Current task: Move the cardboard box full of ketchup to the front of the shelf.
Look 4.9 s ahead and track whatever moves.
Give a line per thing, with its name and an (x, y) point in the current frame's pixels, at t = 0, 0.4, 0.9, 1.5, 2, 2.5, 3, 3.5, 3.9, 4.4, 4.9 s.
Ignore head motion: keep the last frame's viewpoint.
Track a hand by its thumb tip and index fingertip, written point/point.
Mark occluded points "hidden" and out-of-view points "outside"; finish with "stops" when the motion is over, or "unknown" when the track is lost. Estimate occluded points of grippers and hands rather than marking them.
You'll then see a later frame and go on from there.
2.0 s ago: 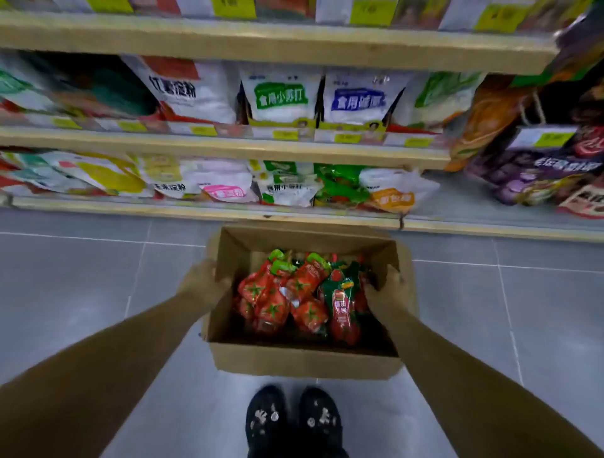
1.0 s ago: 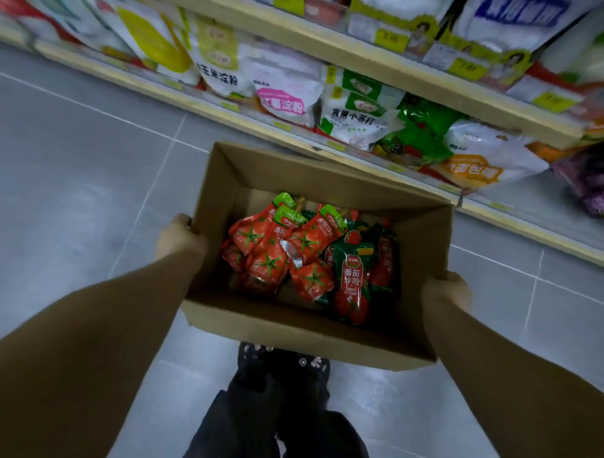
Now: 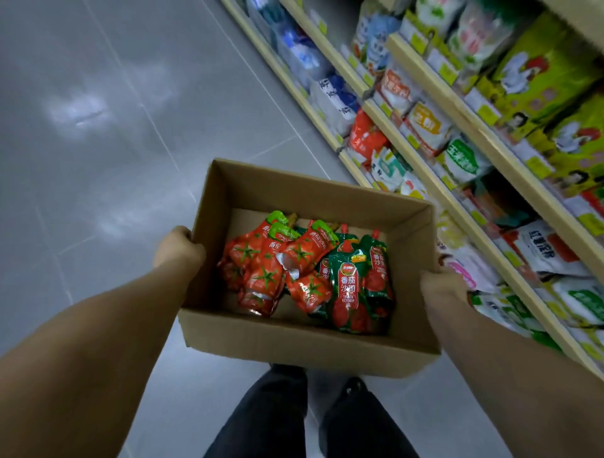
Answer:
open cardboard box: (310, 269) (253, 195) (201, 118) (153, 41) outside outside outside outside (199, 31) (219, 46) (219, 46)
left hand: (196, 245)/(195, 241) (127, 183)/(126, 181) (79, 110)/(77, 110) (31, 18)/(32, 19) outside outside outside outside outside (188, 8)/(190, 9) (212, 43)/(219, 44)
right hand: (421, 271)/(427, 272) (356, 172)/(362, 176) (292, 77)/(300, 85) (232, 7)/(242, 16) outside outside outside (209, 12)/(215, 19) (221, 47)/(227, 54) (234, 62)/(242, 68) (237, 58)/(246, 66)

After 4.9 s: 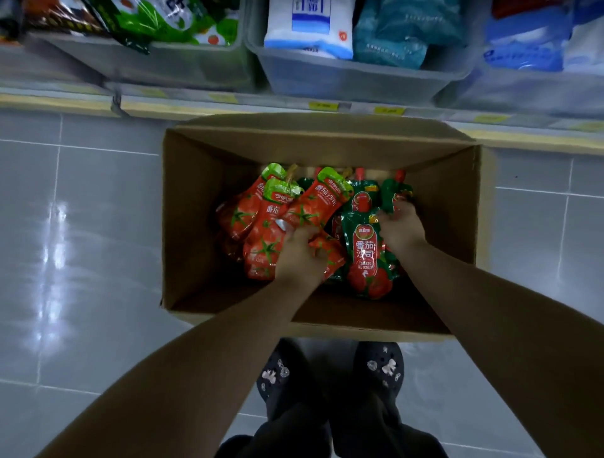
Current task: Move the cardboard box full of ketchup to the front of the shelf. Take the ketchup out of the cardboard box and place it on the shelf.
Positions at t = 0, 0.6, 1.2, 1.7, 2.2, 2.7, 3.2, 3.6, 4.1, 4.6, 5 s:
dark green ketchup pouch with red cap: (366, 251) (368, 252) (564, 209) outside outside outside outside hidden hidden hidden hidden
left hand: (319, 247)/(318, 225) (357, 271)/(343, 241) unknown
right hand: (379, 211)/(393, 200) (430, 250)/(425, 251) unknown

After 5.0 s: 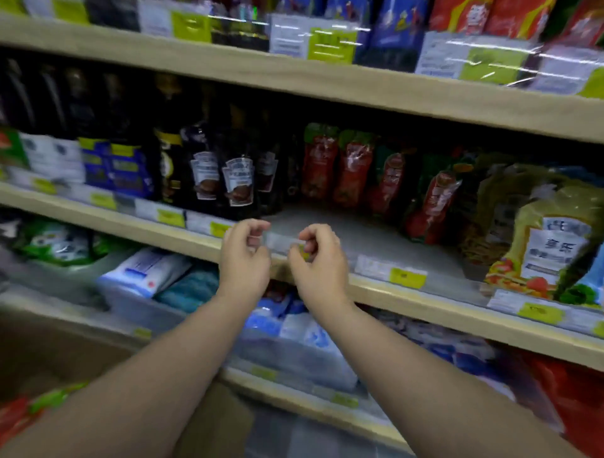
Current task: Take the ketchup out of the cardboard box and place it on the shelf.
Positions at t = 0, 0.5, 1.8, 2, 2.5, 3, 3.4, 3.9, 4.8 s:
dark green ketchup pouch with red cap: hidden outside outside outside outside outside (50, 448) (178, 248) (380, 198)
left hand: (257, 249)/(269, 225) (54, 402)/(56, 387) (82, 446)/(93, 417) outside/(95, 449) outside outside (63, 399)/(64, 409) (169, 237)/(166, 244) (351, 194)/(354, 195)
right hand: (293, 246)/(298, 239) (104, 381)/(114, 368) outside outside (150, 435)/(154, 431) (139, 429)/(148, 424) (110, 383)/(118, 402) (230, 218)/(232, 241) (398, 202)/(390, 209)

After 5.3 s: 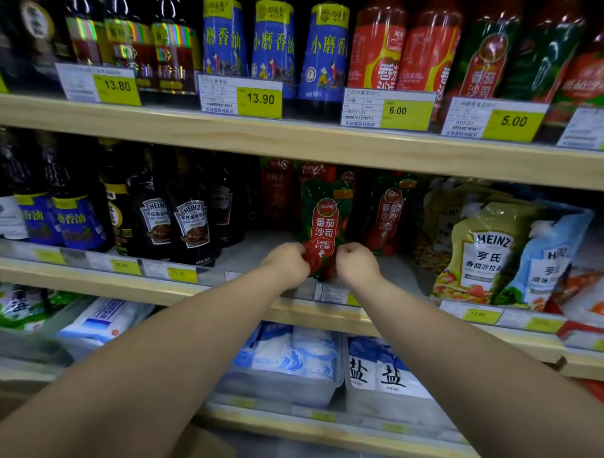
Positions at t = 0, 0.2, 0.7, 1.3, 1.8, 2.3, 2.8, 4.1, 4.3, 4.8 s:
dark green ketchup pouch with red cap: (324, 229) (330, 222) (344, 207) stops
red ketchup pouch with light green top: outside outside outside outside outside outside outside (99, 356) (185, 303) (274, 221)
left hand: (309, 259)/(308, 255) (317, 251)/(315, 250) (335, 245)/(333, 234) (226, 264)/(234, 247) outside outside outside (72, 369)/(91, 374) (160, 307)/(157, 321) (252, 217)/(253, 225)
right hand: (342, 249)/(336, 258) (344, 244)/(336, 252) (344, 239)/(340, 239) (265, 270)/(272, 273) (75, 437)/(83, 437) outside outside (125, 343)/(121, 360) (210, 288)/(207, 306) (290, 207)/(286, 216)

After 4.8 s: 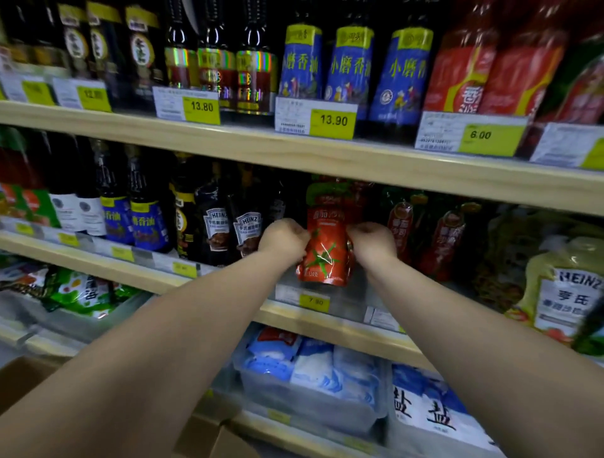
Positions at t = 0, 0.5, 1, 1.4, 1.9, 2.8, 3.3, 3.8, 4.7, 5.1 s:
red ketchup pouch with light green top: (327, 236) (332, 246) (338, 238) (350, 217) (352, 219) hidden hidden hidden (358, 214) (358, 214)
red ketchup pouch with light green top: outside outside outside outside outside outside outside outside (33, 406) (149, 294)
left hand: (305, 231)/(306, 239) (311, 252)/(308, 254) (318, 268)/(319, 264) (337, 251)/(333, 252) (327, 244)/(331, 234) (124, 451)/(126, 449) outside outside (52, 404)/(48, 417) (156, 287)/(146, 299)
right hand: (344, 224)/(340, 232) (353, 250)/(346, 253) (345, 269)/(335, 265) (350, 252)/(343, 248) (352, 250)/(348, 240) (154, 408)/(160, 404) outside outside (130, 382)/(120, 391) (221, 300)/(206, 307)

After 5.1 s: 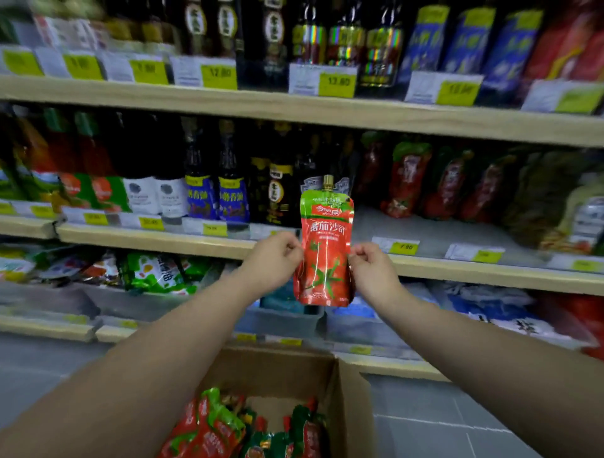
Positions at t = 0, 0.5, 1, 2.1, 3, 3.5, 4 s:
red ketchup pouch with light green top: (326, 247) (383, 196) (383, 193) (383, 174) stops
dark green ketchup pouch with red cap: (308, 434) (308, 434) (308, 434) (308, 434) (308, 434) (308, 434) (308, 452)
left hand: (300, 247)/(299, 256) (359, 192)/(363, 200) (359, 196)/(364, 202) (384, 205)/(375, 200) (304, 258)/(315, 252) (247, 436)/(247, 438) outside
right hand: (349, 252)/(345, 258) (405, 194)/(396, 193) (398, 195)/(394, 199) (384, 200)/(382, 204) (346, 248)/(352, 243) (270, 398)/(268, 407) (302, 412)/(296, 410)

